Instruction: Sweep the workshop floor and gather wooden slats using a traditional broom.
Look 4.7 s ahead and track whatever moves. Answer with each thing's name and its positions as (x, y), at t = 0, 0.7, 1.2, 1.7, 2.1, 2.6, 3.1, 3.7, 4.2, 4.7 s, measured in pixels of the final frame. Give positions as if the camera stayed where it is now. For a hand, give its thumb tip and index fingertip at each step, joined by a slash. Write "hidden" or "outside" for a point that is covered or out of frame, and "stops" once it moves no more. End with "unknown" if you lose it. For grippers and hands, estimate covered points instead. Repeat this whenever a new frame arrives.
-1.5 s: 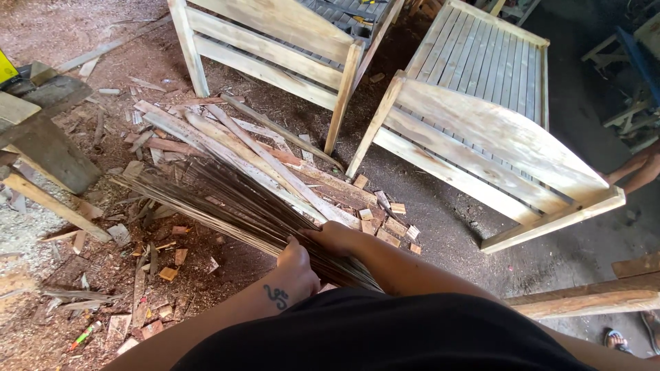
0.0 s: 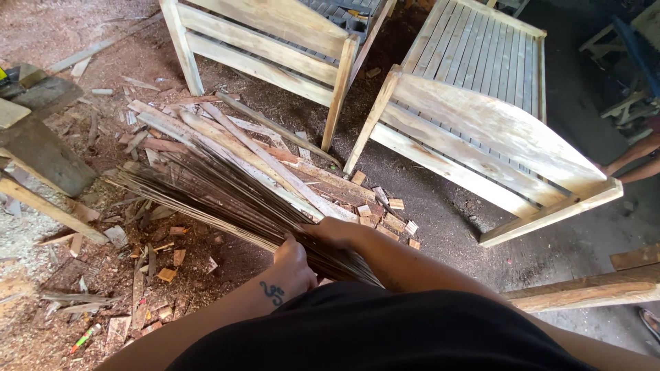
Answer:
stick broom with black binding: (258, 214) (266, 202) (263, 207) (271, 195) (265, 198) (273, 201) (272, 201) (277, 201) (257, 209) (261, 205)
left hand: (283, 239)/(302, 259) (286, 226)/(305, 246) (287, 224)/(304, 243) (283, 219)/(301, 233) (287, 221)/(307, 225) (304, 231)/(318, 230) (303, 236)/(317, 239) (307, 232)/(320, 236) (295, 242)/(308, 244) (287, 226)/(308, 248)
right hand: (300, 224)/(314, 247) (307, 211)/(322, 237) (303, 211)/(315, 239) (305, 185)/(303, 217) (300, 206)/(308, 230) (319, 202)/(326, 220) (317, 206)/(323, 230) (326, 196)/(339, 220) (296, 218)/(311, 220) (302, 211)/(317, 229)

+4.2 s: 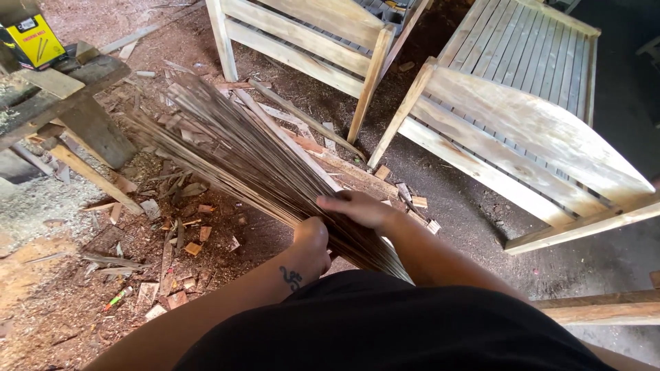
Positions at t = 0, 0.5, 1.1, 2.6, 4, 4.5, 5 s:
stick broom with black binding: (284, 188) (287, 185) (278, 185) (272, 183) (270, 193) (263, 191) (273, 185)
left hand: (318, 223)/(330, 227) (311, 206)/(329, 230) (308, 203)/(320, 223) (297, 203)/(314, 230) (293, 208)/(318, 233) (286, 209)/(311, 233) (313, 192)/(329, 223)
right hand: (321, 198)/(334, 204) (326, 194)/(339, 214) (319, 196)/(336, 200) (313, 202)/(329, 227) (315, 208)/(320, 226) (304, 207)/(325, 223) (319, 196)/(329, 217)

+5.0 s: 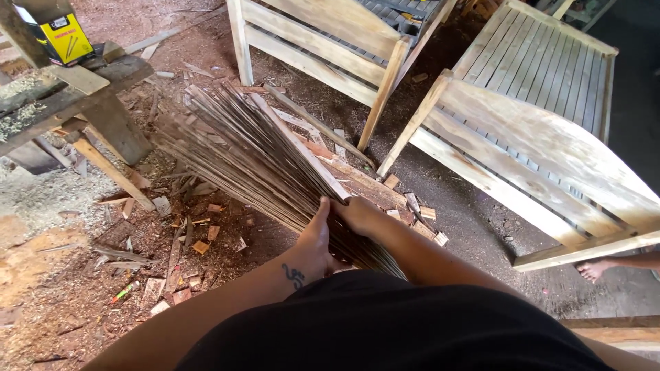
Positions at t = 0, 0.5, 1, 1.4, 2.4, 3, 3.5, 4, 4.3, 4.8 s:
stick broom with black binding: (287, 188) (281, 195) (254, 210) (279, 193) (273, 298) (230, 366) (184, 273) (231, 192) (245, 139) (207, 139)
left hand: (327, 196)/(340, 228) (294, 220)/(312, 247) (272, 226)/(303, 247) (307, 202)/(326, 210) (226, 336)/(255, 308) outside (179, 344)/(192, 330) (189, 222)/(198, 218) (196, 193)/(206, 191) (184, 174)/(195, 172)
right hand: (331, 201)/(340, 222) (324, 190)/(333, 216) (293, 210)/(314, 230) (315, 178)/(328, 190) (355, 249)/(345, 241) outside/(259, 370) (194, 265)/(203, 271) (239, 185)/(250, 191) (280, 117)/(288, 126) (231, 128)/(241, 140)

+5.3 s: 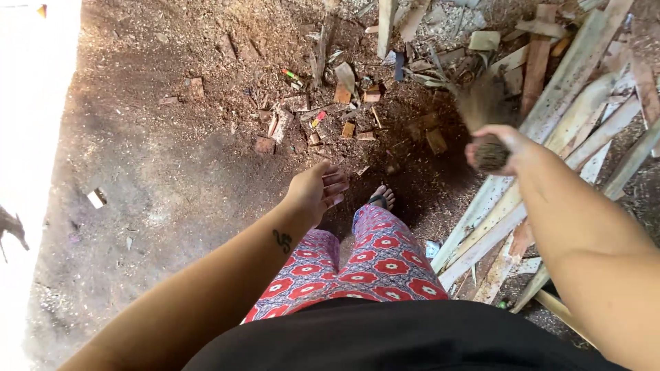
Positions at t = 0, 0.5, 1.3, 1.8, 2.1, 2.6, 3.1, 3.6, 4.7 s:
stick broom with black binding: (485, 122) (494, 182) (462, 144) (470, 210) (400, 179) (384, 175) (316, 194) (172, 221) outside
left hand: (324, 162)/(337, 169) (334, 155)/(348, 163) (322, 174)/(336, 181) (334, 174)/(349, 183) (347, 172)/(358, 181) (332, 171)/(347, 177) (303, 199)/(320, 219) (166, 225)/(194, 226) outside
right hand: (475, 133)/(472, 143) (493, 201)/(484, 208) (454, 153)/(452, 163) (476, 233)/(465, 237) (422, 204)/(410, 216) (405, 183)/(388, 195) (310, 223)/(314, 240) (181, 210)/(191, 223) outside

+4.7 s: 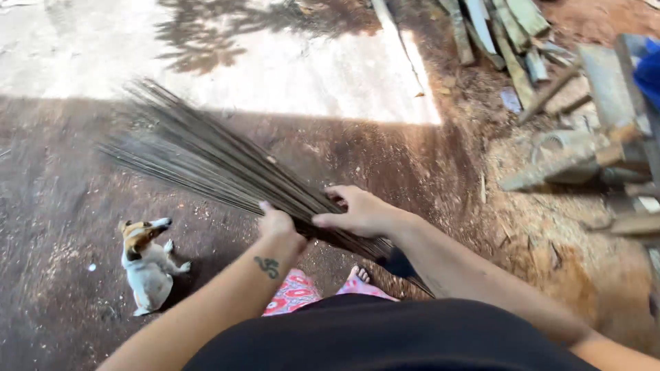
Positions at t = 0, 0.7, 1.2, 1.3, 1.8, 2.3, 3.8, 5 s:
stick broom with black binding: (273, 196) (273, 103) outside outside outside outside outside outside
left hand: (263, 208)/(287, 212) (272, 106)/(289, 128) outside/(224, 15) outside outside outside outside outside
right hand: (318, 222)/(326, 195) (297, 87)/(301, 112) outside/(293, 28) outside outside outside outside outside

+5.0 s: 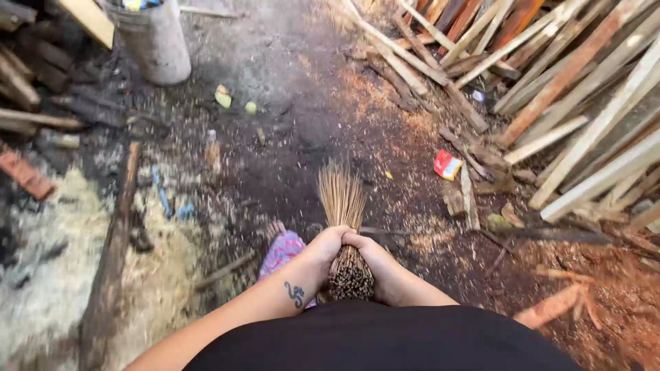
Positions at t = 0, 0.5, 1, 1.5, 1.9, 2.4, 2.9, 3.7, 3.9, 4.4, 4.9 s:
stick broom with black binding: (345, 222) (299, 50) outside outside outside outside outside outside outside outside outside
left hand: (353, 230)/(362, 242) (303, 61)/(311, 72) outside outside outside outside outside outside outside outside outside
right hand: (344, 238)/(327, 250) (298, 63)/(286, 74) outside outside outside outside outside outside outside outside outside

